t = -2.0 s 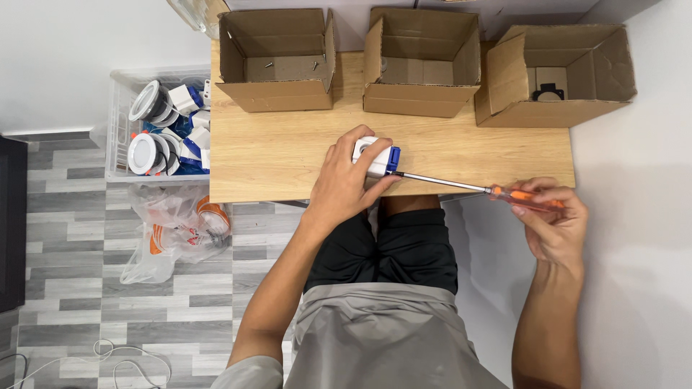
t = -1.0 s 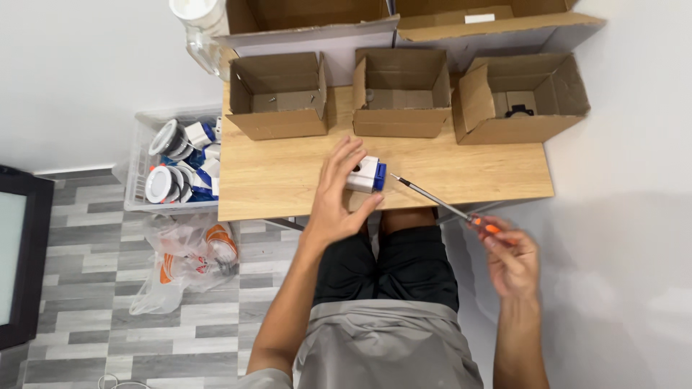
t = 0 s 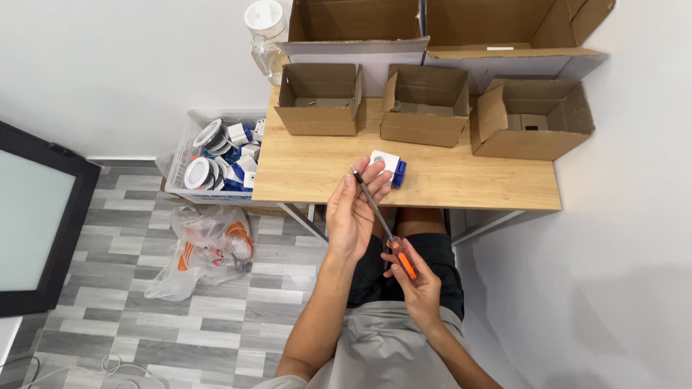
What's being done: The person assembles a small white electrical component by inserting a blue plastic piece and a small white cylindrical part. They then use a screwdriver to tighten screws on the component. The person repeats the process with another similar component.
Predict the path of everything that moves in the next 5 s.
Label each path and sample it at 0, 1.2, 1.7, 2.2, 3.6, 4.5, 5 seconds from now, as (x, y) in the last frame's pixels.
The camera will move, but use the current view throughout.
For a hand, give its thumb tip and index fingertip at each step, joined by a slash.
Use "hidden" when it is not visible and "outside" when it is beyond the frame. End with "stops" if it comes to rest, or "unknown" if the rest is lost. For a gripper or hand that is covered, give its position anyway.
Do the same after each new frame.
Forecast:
orange-handled screwdriver: (388, 231) (418, 220) (474, 183) (508, 162) (474, 201) stops
small silver screw: (353, 169) (327, 110) hidden hidden hidden hidden hidden
left hand: (349, 177)/(368, 159) (329, 117)/(327, 103) (327, 88)/(318, 73) (386, 185)/(393, 154) (394, 175)/(393, 156) stops
right hand: (395, 267)/(406, 239) (428, 256)/(432, 233) (476, 221)/(488, 194) (530, 199)/(535, 186) (525, 196)/(525, 197) (528, 194)/(519, 198) (522, 184)/(502, 215)

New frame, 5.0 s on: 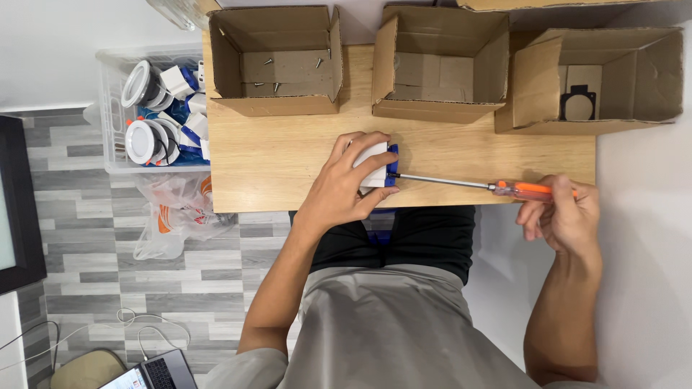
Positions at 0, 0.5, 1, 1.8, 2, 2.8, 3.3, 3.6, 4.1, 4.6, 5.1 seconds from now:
orange-handled screwdriver: (487, 186) (484, 182) (485, 174) (484, 174) (485, 172) (489, 175) (484, 176) (488, 177) stops
left hand: (398, 186)/(395, 159) (398, 187)/(394, 160) (399, 188)/(395, 160) (388, 178)/(394, 158) stops
right hand: (557, 172)/(524, 204) (536, 188)/(529, 180) (526, 190)/(539, 177) (523, 189)/(538, 173) (516, 189)/(538, 159) (533, 190)/(552, 165) (536, 180)/(536, 169) (532, 194)/(547, 178) (539, 179)/(532, 181) (525, 201)/(542, 173) (538, 187)/(536, 178)

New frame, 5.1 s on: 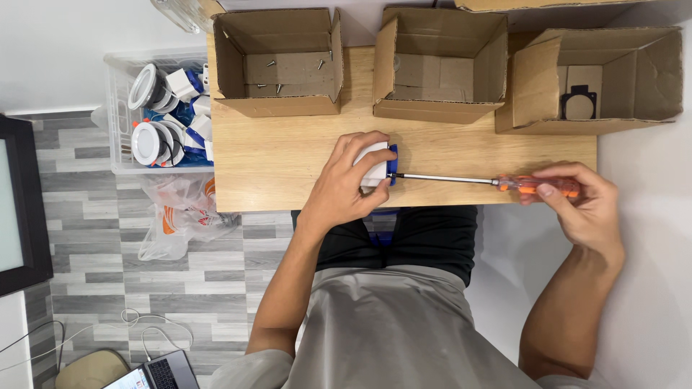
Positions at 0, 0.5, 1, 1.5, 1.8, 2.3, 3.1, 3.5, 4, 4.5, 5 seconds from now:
orange-handled screwdriver: (490, 182) (488, 181) (487, 180) (488, 189) (488, 185) (483, 190) (421, 192) (430, 192) (452, 190) (491, 177) (514, 175)
small silver screw: hidden hidden hidden hidden (392, 174) (396, 160) (338, 158) (317, 138) (284, 105) (248, 69) (248, 69)
left hand: (388, 177)/(394, 157) (388, 177)/(394, 157) (388, 177)/(394, 157) (389, 176)/(394, 156) (388, 176)/(394, 155) (383, 180)/(375, 138) (341, 163)/(358, 135) (317, 144)/(340, 113) (271, 67)/(254, 29) (393, 182)/(388, 124) (385, 180)/(394, 159)
right hand: (540, 187)/(538, 178) (547, 180)/(533, 168) (534, 199)/(546, 186) (540, 186)/(524, 184) (530, 204)/(539, 203) (518, 217)/(531, 221) (462, 222)/(471, 227) (470, 222)/(479, 227) (486, 224)/(497, 227) (542, 201)/(554, 187) (588, 190)/(580, 184)

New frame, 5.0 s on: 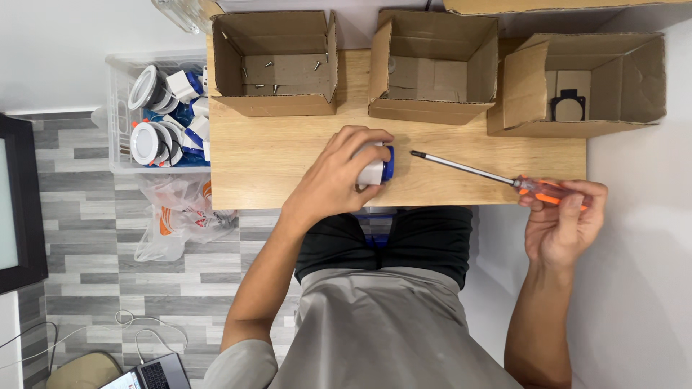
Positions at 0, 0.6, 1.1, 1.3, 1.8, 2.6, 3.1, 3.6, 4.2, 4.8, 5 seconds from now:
orange-handled screwdriver: (504, 179) (490, 196) (487, 196) (487, 196) (487, 195) (482, 196) stops
left hand: (377, 182)/(385, 161) (393, 186)/(394, 167) (393, 186)/(399, 167) stops
right hand: (574, 194)/(567, 188) (555, 197)/(552, 196) (551, 198)/(547, 195) (550, 195)/(545, 194) (553, 189)/(539, 206) (536, 187)/(533, 214) (534, 195)/(526, 195) (526, 205)/(538, 205) (527, 194)/(521, 194) (518, 207)/(540, 189) (525, 210)/(521, 178)

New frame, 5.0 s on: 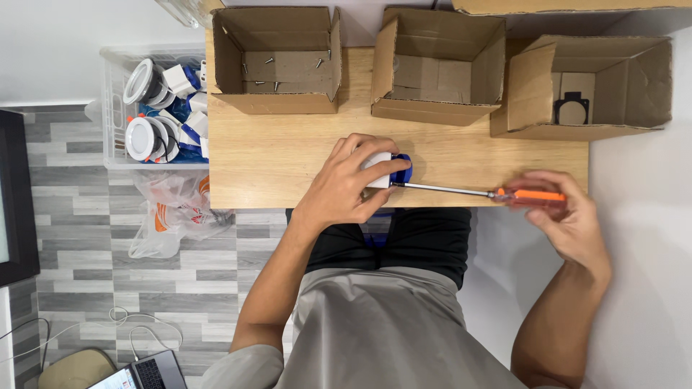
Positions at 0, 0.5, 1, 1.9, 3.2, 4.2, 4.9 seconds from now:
right hand: (530, 211)/(527, 179) (535, 201)/(536, 188) (531, 217)/(543, 177) (513, 212)/(529, 180) (531, 204)/(543, 188) (531, 207)/(539, 195) (533, 200)/(526, 192)

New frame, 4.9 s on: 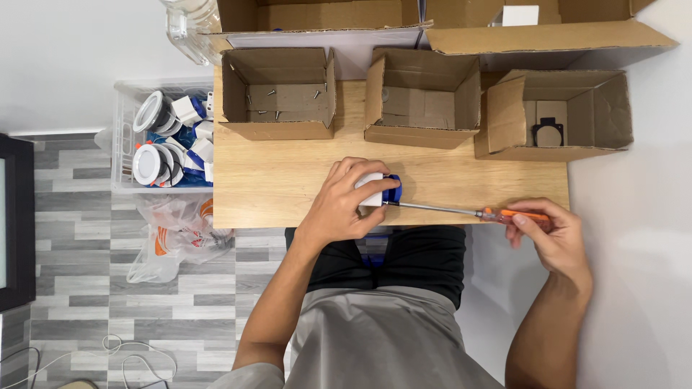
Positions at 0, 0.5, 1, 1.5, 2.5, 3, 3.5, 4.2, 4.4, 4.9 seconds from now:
orange-handled screwdriver: (475, 213) (481, 216) (464, 208) (422, 204) (450, 199) (486, 186) (491, 194) (493, 214) (487, 212) (483, 212)
small silver screw: hidden (393, 204) (389, 184) (346, 166) (302, 114) (278, 86) stops
left hand: (381, 202)/(396, 185) (381, 202)/(395, 186) (393, 210)/(393, 176) (338, 167)/(357, 146) (263, 92)/(280, 56) (385, 217)/(386, 163) (372, 220)/(391, 194) (392, 204)/(391, 188) stops
right hand: (517, 218)/(511, 210) (515, 234)/(534, 252) (492, 236)/(514, 252) (449, 235)/(469, 255) (472, 234)/(494, 255) (512, 221)/(528, 216) (540, 215)/(539, 207) (548, 218)/(549, 215) (542, 218)/(544, 215) (537, 215)/(539, 213)

